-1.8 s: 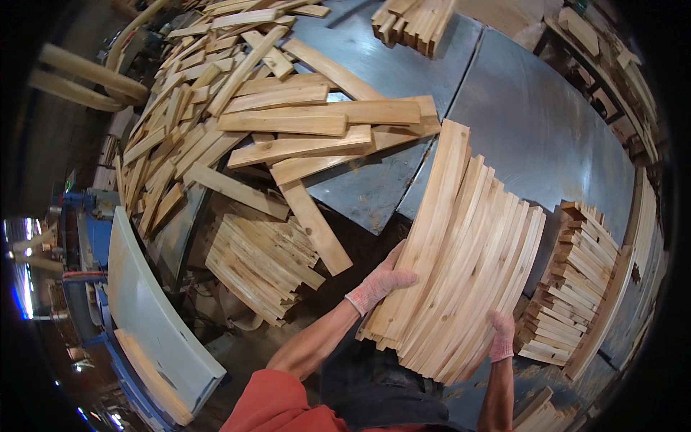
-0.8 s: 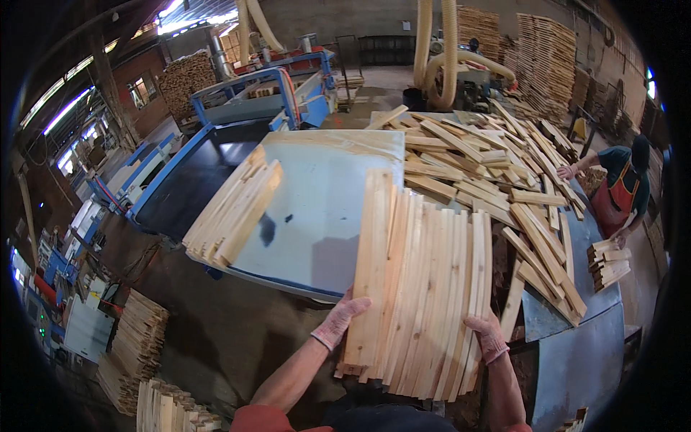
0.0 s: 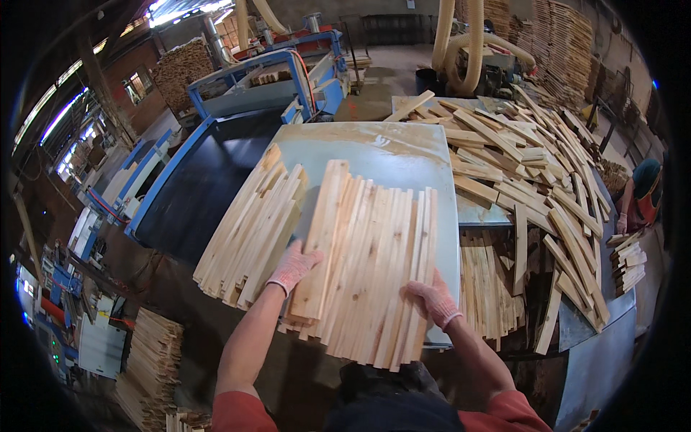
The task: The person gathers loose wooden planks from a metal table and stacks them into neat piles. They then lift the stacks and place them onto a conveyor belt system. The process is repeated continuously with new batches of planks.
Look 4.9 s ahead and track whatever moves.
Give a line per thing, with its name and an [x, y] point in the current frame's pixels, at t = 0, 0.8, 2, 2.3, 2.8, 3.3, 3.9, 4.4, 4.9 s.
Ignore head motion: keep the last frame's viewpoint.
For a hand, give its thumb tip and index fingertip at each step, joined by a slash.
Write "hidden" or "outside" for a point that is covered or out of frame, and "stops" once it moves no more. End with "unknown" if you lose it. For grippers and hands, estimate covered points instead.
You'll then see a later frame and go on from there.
large bundle of pale wooden planks: [365, 268] [340, 246] [374, 254] [353, 251] stops
row of uneven wooden planks: [248, 229] [248, 229] [248, 229] [248, 229] [248, 229] [248, 229] [248, 229] [259, 237] [267, 243]
small bunch of wooden planks: [320, 240] [290, 222] [483, 273] [520, 299] [480, 286] [446, 287] [449, 293] [476, 295] hidden
wide finger-jointed wooden plank: [232, 211] [232, 211] [232, 211] [232, 211] [232, 211] [232, 211] [232, 211] [235, 219] [249, 223]
left hand: [325, 254]/[313, 245] [291, 231]/[291, 220] [383, 264]/[382, 221] [364, 241]/[359, 213] [361, 249]/[355, 224] [369, 251]/[357, 225] [377, 254]/[367, 227] [245, 242]/[236, 225] [221, 236]/[227, 239]
right hand: [411, 284]/[420, 271] [389, 245]/[408, 247] [472, 295]/[473, 292] [513, 323]/[521, 321] [479, 304]/[484, 304] [439, 299]/[448, 297] [445, 304]/[448, 308] [481, 277]/[487, 275] [412, 250]/[425, 266]

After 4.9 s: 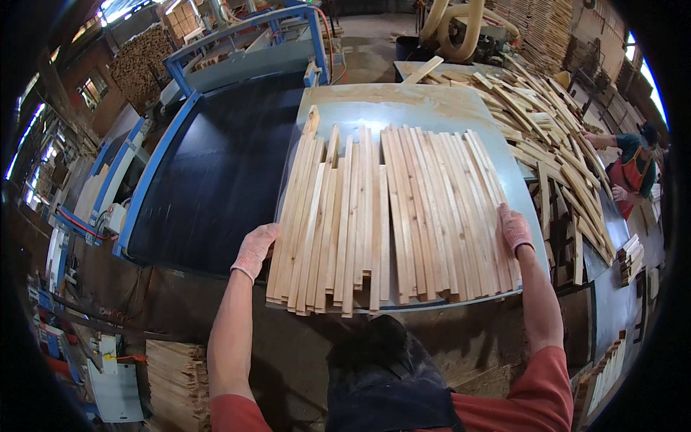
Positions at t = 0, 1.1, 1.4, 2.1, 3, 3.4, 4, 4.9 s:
large bundle of pale wooden planks: [448, 211] [460, 217] [463, 220] [464, 221] [450, 210] stops
row of uneven wooden planks: [329, 225] [348, 219] stops
wide finger-jointed wooden plank: [289, 205] [289, 208] [287, 218] [259, 219] [291, 209] [294, 216] [301, 220] [294, 220]
left hand: [279, 227]/[281, 230] [277, 234]/[282, 229] [266, 253]/[272, 248] [239, 283]/[242, 274] [240, 300]/[244, 286] [247, 317]/[250, 302] stops
right hand: [504, 204]/[507, 219] [514, 210]/[513, 229] [518, 210]/[518, 231] [516, 209]/[517, 228] [293, 165]/[300, 169] [295, 177]/[303, 183] [305, 184]/[311, 189] [296, 185]/[305, 189]

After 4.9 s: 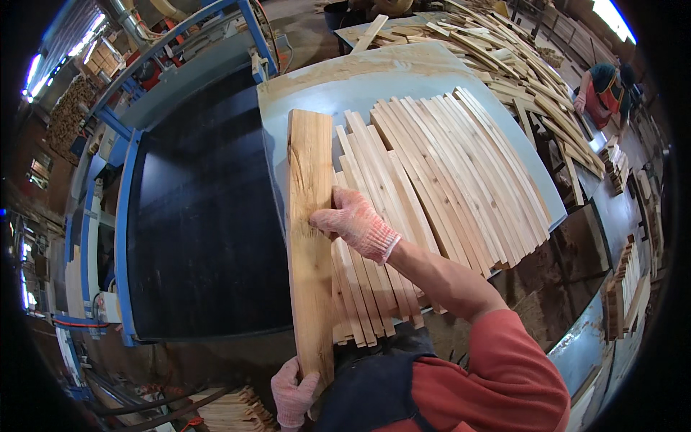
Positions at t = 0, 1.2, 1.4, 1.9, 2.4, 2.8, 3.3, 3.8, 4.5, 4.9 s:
wide finger-jointed wooden plank: [311, 248] [308, 252] [307, 246] [301, 252] [273, 295] [237, 359] [257, 383] [316, 386] [359, 387] [376, 388]
left hand: [315, 373]/[307, 358] [322, 376]/[290, 344] [312, 368]/[268, 343] [308, 371]/[264, 350] [295, 396]/[263, 364] [247, 431]/[268, 403] outside/[272, 423] [282, 430]/[296, 423] outside/[312, 429] outside/[317, 428]
right hand: [311, 216]/[318, 215] [311, 241]/[303, 233] [317, 238]/[306, 235] [309, 246]/[300, 245] [269, 298]/[261, 289] [229, 367]/[225, 343] [257, 400]/[257, 381] [328, 400]/[328, 379] [371, 389]/[375, 371] [390, 391]/[395, 370]

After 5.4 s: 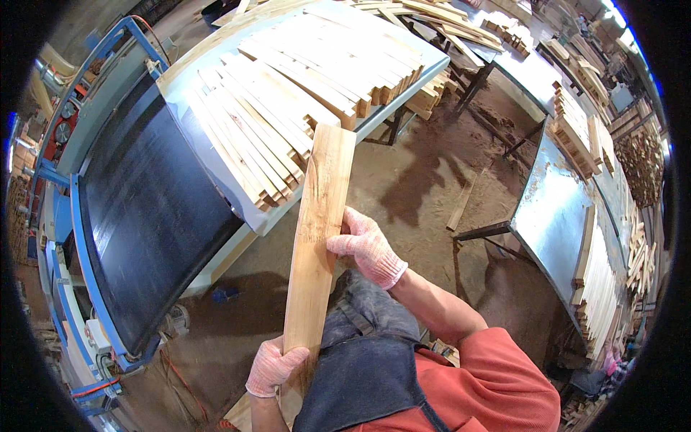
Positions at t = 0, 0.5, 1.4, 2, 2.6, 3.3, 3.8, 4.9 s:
wide finger-jointed wooden plank: [316, 246] [316, 252] [344, 244] [132, 245] [326, 292] [255, 230] [315, 279] [388, 245]
left hand: [306, 349]/[305, 342] [309, 353]/[311, 343] [334, 358]/[317, 348] [270, 311]/[269, 302] [335, 301]/[342, 298] [345, 374]/[346, 360] [357, 318]/[362, 314] [374, 292]/[368, 300]
right hand: [329, 244]/[319, 213] [330, 246]/[319, 220] [356, 228]/[347, 209] [292, 328]/[283, 279] [375, 362]/[392, 354] [373, 354]/[379, 336] [385, 333]/[396, 316] [379, 284]/[380, 290]

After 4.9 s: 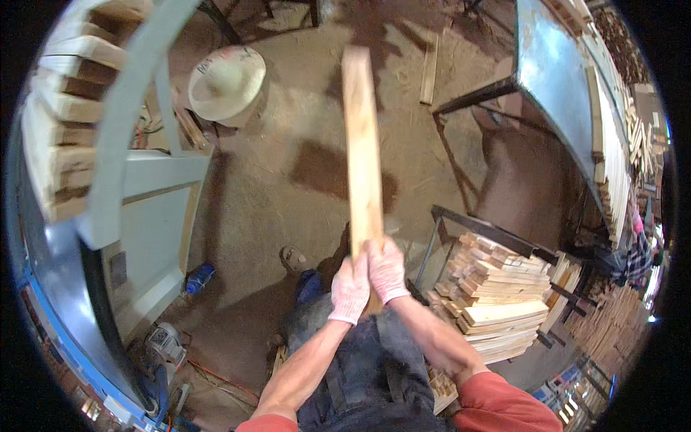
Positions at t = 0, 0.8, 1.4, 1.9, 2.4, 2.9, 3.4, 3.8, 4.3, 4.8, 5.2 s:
wide finger-jointed wooden plank: [365, 178] [330, 268] [349, 255] [349, 229] [346, 216] [313, 206] [362, 155] [365, 4] hidden hidden hidden
short broken wood piece: hidden [294, 247] [294, 247] [260, 248] [311, 205] [294, 239] [278, 288] hidden hidden hidden hidden
tapered broken wood piece: hidden [327, 205] [327, 205] [327, 205] [329, 200] [298, 242] [293, 286] hidden hidden hidden hidden
left hand: [365, 255]/[361, 264] [330, 285]/[330, 301] [304, 271]/[303, 276] [263, 256]/[257, 254] [322, 206]/[321, 200] [308, 247]/[297, 238] [311, 311]/[282, 282] unknown
right hand: [368, 241]/[372, 244] [331, 278]/[334, 289] [348, 268]/[347, 278] [346, 245]/[351, 251] [344, 247]/[351, 246] [337, 268]/[339, 254] [390, 261]/[394, 231] [407, 164]/[408, 118] outside [90, 3]/outside unknown

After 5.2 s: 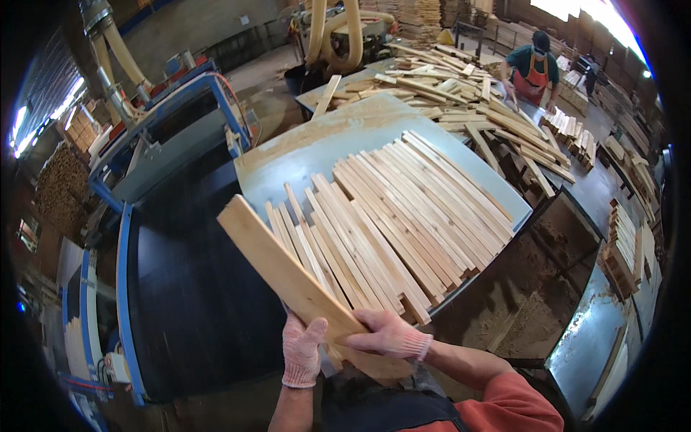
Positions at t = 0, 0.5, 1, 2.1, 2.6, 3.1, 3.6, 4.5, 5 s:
large bundle of pale wooden planks: [426, 211] [426, 211] [426, 211] [430, 216] [424, 214] [407, 226] [399, 226] hidden hidden
row of uneven wooden planks: [340, 259] [340, 259] [340, 259] [340, 259] [347, 270] [328, 271] [332, 270] hidden hidden
wide finger-jointed wooden plank: [302, 289] [257, 306] [259, 296] [272, 301] [302, 290] [285, 281] [298, 273] hidden hidden
left hand: [321, 318]/[313, 297] [267, 318]/[260, 303] [268, 310]/[260, 294] [272, 300]/[266, 289] [313, 295]/[294, 282] [303, 296]/[270, 288] [305, 293]/[270, 300] [550, 203]/[551, 205] [541, 251]/[538, 255]
right hand: [344, 342]/[342, 323] [426, 241]/[422, 226] [455, 213]/[453, 204] [475, 173]/[479, 181] [469, 176]/[480, 188] [451, 200]/[463, 208] [440, 209]/[449, 210] [555, 253]/[553, 260] [574, 299]/[572, 304]

